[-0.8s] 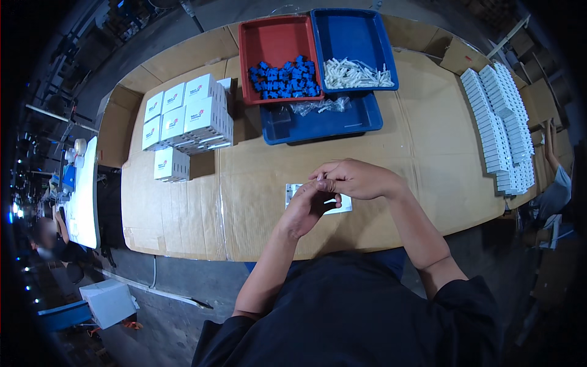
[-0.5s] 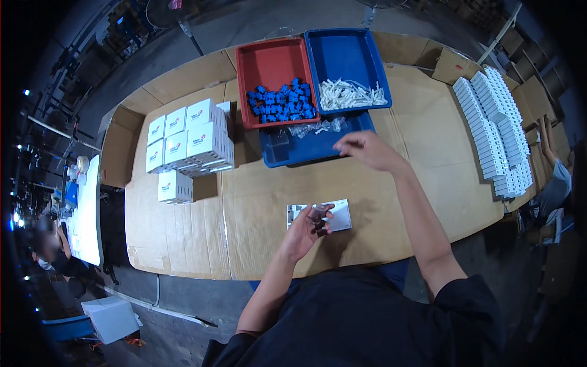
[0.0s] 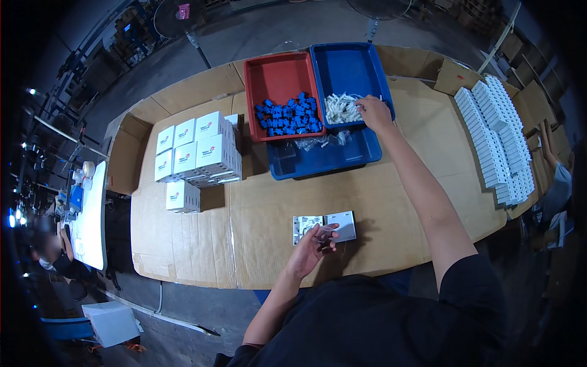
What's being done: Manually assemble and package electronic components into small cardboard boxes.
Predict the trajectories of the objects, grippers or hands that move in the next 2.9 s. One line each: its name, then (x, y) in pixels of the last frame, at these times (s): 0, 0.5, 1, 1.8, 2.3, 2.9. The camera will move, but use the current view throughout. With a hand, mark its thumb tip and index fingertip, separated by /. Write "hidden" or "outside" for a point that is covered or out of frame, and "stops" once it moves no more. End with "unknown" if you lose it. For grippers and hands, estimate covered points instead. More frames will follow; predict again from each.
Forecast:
small clear plastic bag: (324, 237) (318, 232) (312, 221) (313, 227) stops
small white plastic wall plug: hidden (373, 116) (334, 192) (318, 217) (313, 218) hidden
left hand: (314, 225)/(336, 227) (309, 219)/(330, 220) (299, 208)/(321, 208) (306, 213)/(321, 217) stops
right hand: (361, 107)/(358, 103) (376, 114)/(375, 114) (338, 188)/(337, 185) (321, 221)/(314, 219) (316, 220)/(312, 221) (329, 190)/(322, 190)

